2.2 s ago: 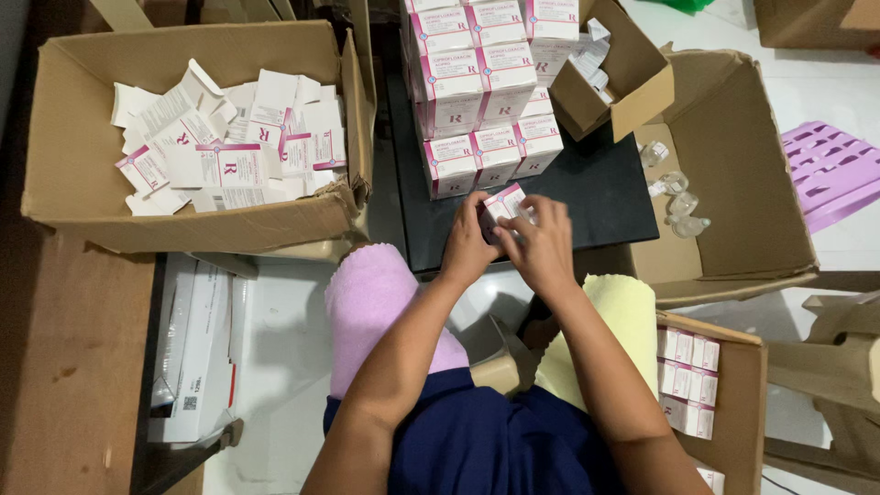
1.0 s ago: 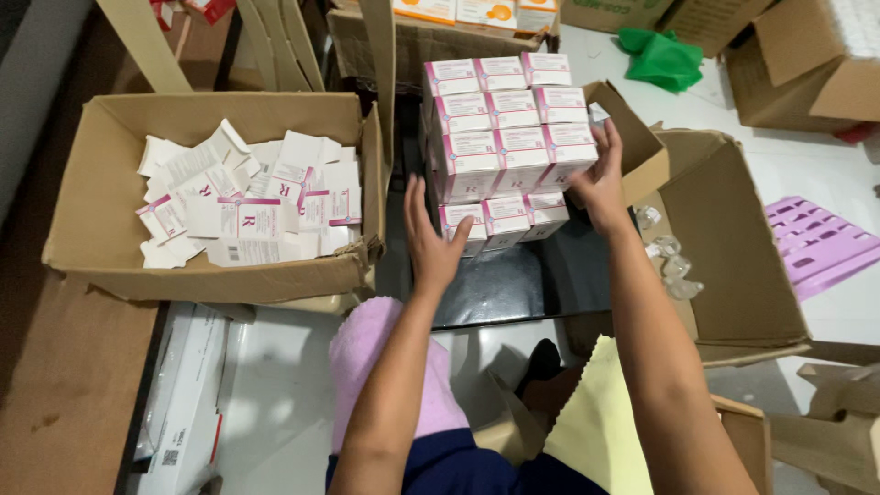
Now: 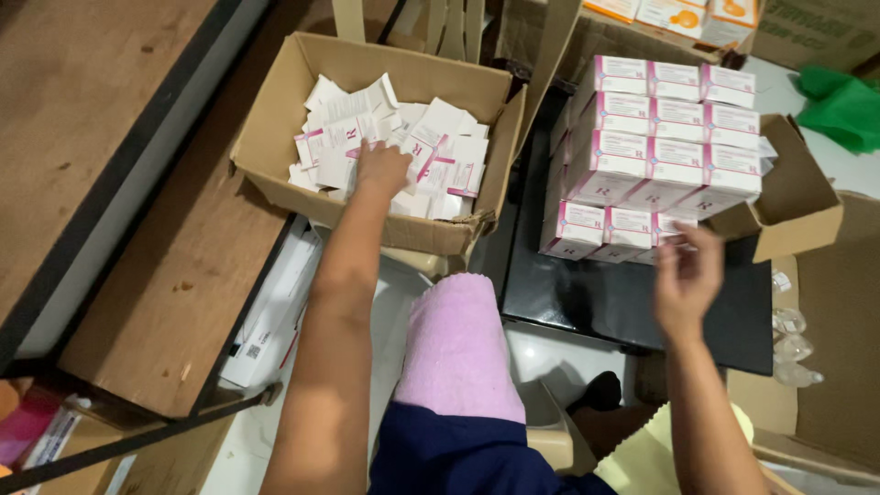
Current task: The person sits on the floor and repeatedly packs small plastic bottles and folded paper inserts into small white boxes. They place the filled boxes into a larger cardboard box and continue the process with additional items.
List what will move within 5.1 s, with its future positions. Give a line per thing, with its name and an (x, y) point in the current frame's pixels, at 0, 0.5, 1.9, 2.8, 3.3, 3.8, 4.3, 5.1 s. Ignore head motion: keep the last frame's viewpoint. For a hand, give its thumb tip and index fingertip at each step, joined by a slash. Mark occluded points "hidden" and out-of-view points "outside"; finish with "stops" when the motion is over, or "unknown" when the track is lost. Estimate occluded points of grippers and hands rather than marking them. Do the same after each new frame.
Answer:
white and pink medicine box: (357, 154) (586, 201) (667, 329) (639, 354) (638, 351) (631, 345) (651, 333) (653, 314)
left hand: (402, 177)/(405, 164) (547, 128)/(540, 115) (656, 357)/(657, 279) (653, 370)/(652, 298) (652, 371)/(653, 299) (650, 366)/(652, 295) (668, 370)/(672, 297) (700, 400)/(714, 377)
right hand: (665, 244)/(677, 226) (645, 306)/(683, 261) (682, 356)/(723, 323) (715, 353)/(714, 347) (714, 354)/(716, 348) (680, 371)/(692, 355) (699, 334)/(654, 315) (748, 352)/(743, 340)

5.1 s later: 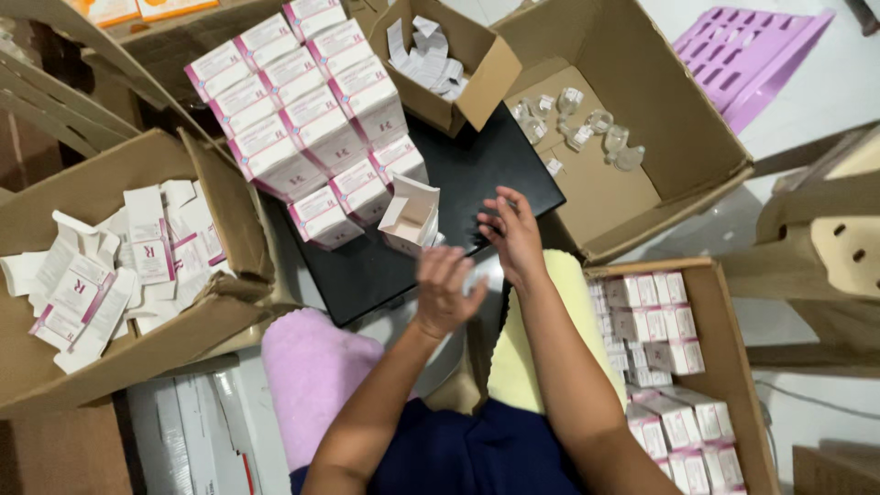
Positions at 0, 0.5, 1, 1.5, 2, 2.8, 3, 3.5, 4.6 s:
white and pink medicine box: (410, 221) (410, 221) (410, 221) (410, 221) (410, 221) (410, 221) (410, 221) (410, 221) (473, 177)
clear plastic bottle: hidden hidden (560, 147) (549, 129) (557, 106) (558, 102) (557, 104) (556, 89) (529, 184)
clear plastic bottle: hidden hidden hidden hidden hidden (556, 185) (560, 189) (556, 174) (521, 227)
left hand: (486, 272)/(466, 256) (566, 112)/(562, 91) (595, 90)/(594, 75) (594, 72)/(576, 46) (597, 69)/(571, 50) (592, 82)/(572, 60) (592, 76)/(570, 59) (591, 64)/(568, 45) (505, 193)/(491, 156)
right hand: (504, 201)/(501, 192) (622, 137)/(622, 134) (564, 134)/(545, 131) (550, 135)/(545, 124) (545, 129)/(542, 115) (553, 190)/(564, 172) (548, 189)/(556, 178) (568, 158)/(556, 156) (518, 232)/(529, 198)

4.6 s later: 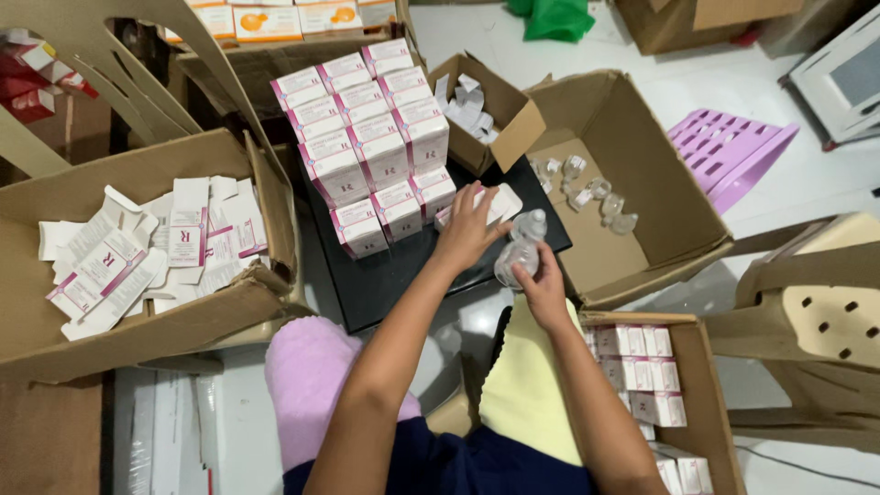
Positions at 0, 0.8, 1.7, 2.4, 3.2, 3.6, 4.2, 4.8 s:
white and pink medicine box: (476, 210) (389, 257) stops
clear plastic bottle: (516, 263) (453, 240) (456, 241) (456, 241) (456, 241) (456, 241) (459, 247) (465, 256)
white paper insert: hidden hidden (464, 91) (464, 93) (519, 217) (471, 235) (459, 231) (457, 242)
left hand: (505, 228)/(495, 193) (409, 277)/(372, 247) (465, 291)/(446, 276) (473, 287)/(460, 265) (476, 285)/(441, 248) (479, 276)/(436, 236) (465, 264)/(449, 234) (468, 274)/(458, 242)
right hand: (513, 265)/(526, 236) (429, 258)/(453, 217) (467, 103)/(468, 96) (481, 97)/(471, 96) (524, 189)/(521, 187) (483, 226)/(495, 218) (478, 231)/(468, 226) (474, 223)/(473, 222)

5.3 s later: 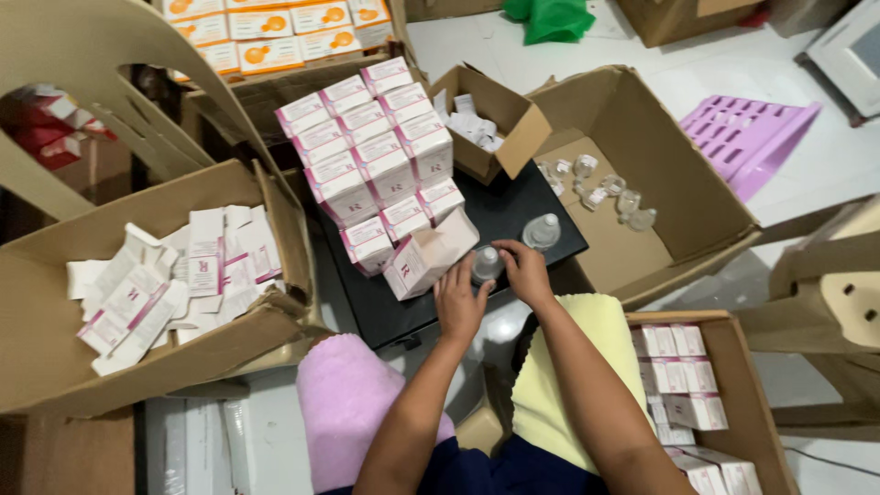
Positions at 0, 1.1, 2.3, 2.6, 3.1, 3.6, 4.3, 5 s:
white and pink medicine box: (424, 260) (422, 261) (448, 290) (448, 295) (432, 280) (430, 284) (419, 291) (424, 285)
clear plastic bottle: (484, 264) (485, 261) (461, 294) (450, 295) (440, 277) (427, 288) hidden hidden
white paper insert: (487, 276) (481, 275) (443, 304) (432, 306) hidden hidden hidden hidden
left hand: (493, 283)/(471, 252) (441, 281)/(436, 255) (453, 315)/(434, 289) (449, 314)/(429, 279) (447, 305)/(413, 274) (447, 301)/(408, 266) (442, 299)/(409, 271) (439, 300)/(407, 274)
right hand: (500, 250)/(495, 243) (480, 277)/(497, 247) (471, 316)/(452, 275) (463, 319)/(434, 280) (447, 291)/(420, 269) (457, 259)/(460, 243) (424, 306)/(422, 291) (428, 307)/(422, 294)

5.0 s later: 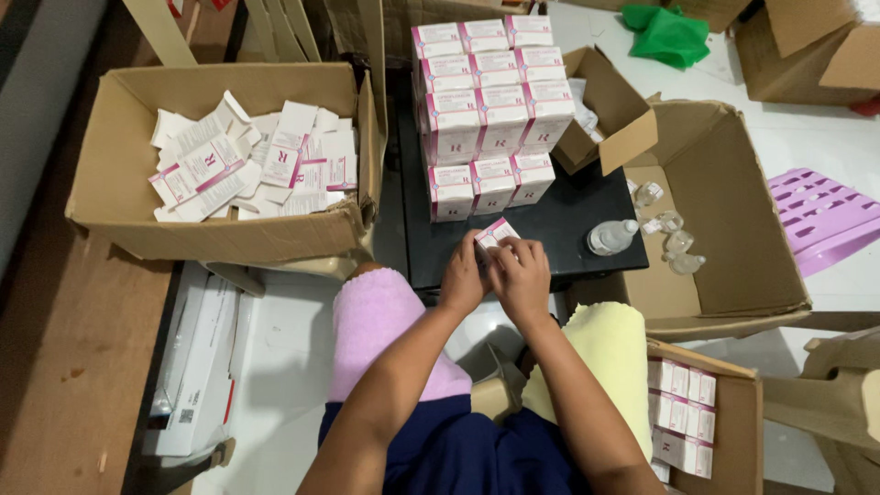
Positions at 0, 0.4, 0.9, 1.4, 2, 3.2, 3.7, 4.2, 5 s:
white and pink medicine box: (496, 243) (474, 208) (452, 158) (457, 165) stops
white and pink medicine box: (287, 146) (287, 146) (287, 146) (290, 150) (372, 137) (513, 283) (512, 272) (513, 279) (507, 236)
left hand: (497, 265)/(476, 230) (501, 228)/(447, 203) (473, 185)/(418, 165) (307, 162)/(295, 147) (317, 152)/(332, 146) (524, 300)/(498, 231) (521, 293)/(496, 228) (504, 256)/(497, 219) (528, 272)/(502, 237)
right hand: (492, 265)/(492, 251) (525, 252)/(540, 230) (519, 250)/(526, 232) (510, 259)/(514, 243) (522, 256)/(525, 226) (542, 261)/(539, 256) (542, 260)/(540, 253) (547, 246)/(545, 233) (609, 137)/(611, 127)

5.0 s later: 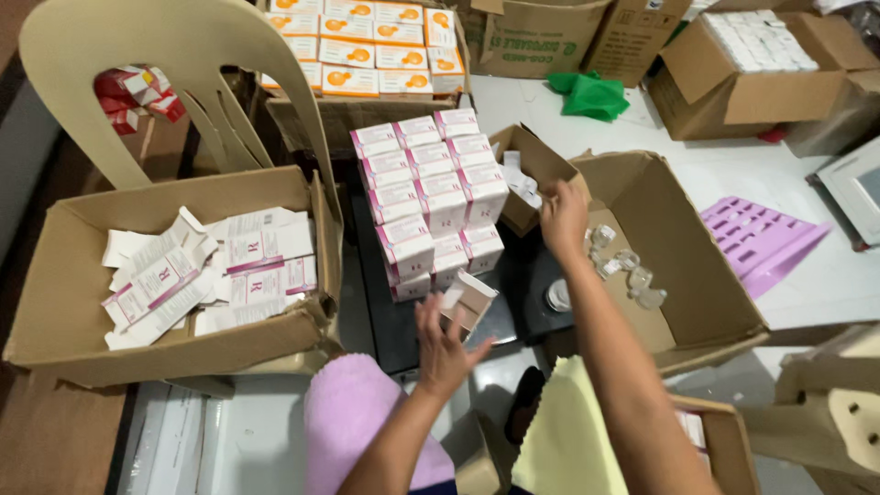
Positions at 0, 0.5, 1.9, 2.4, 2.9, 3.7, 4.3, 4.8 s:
white and pink medicine box: (466, 305) (460, 311) (460, 311) (460, 311) (462, 303) (472, 317) stops
clear plastic bottle: (560, 296) (560, 296) (549, 300) (550, 305) (484, 335) (475, 331) (475, 341) (471, 322)
white paper insert: hidden (539, 175) (556, 310) (539, 312) (462, 342) (458, 334) (461, 341) hidden
left hand: (491, 339)/(459, 311) (533, 385)/(525, 362) (533, 292)/(533, 284) (543, 334)/(527, 304) (475, 339)/(450, 298) (465, 344)/(449, 289) (464, 349)/(456, 292) (470, 352)/(457, 292)
right hand: (546, 198)/(546, 190) (556, 176)/(559, 171) (541, 318)/(562, 290) (533, 311)/(565, 289) (472, 355)/(481, 309) (475, 357)/(472, 306) (482, 354)/(463, 316) (484, 335)/(465, 309)

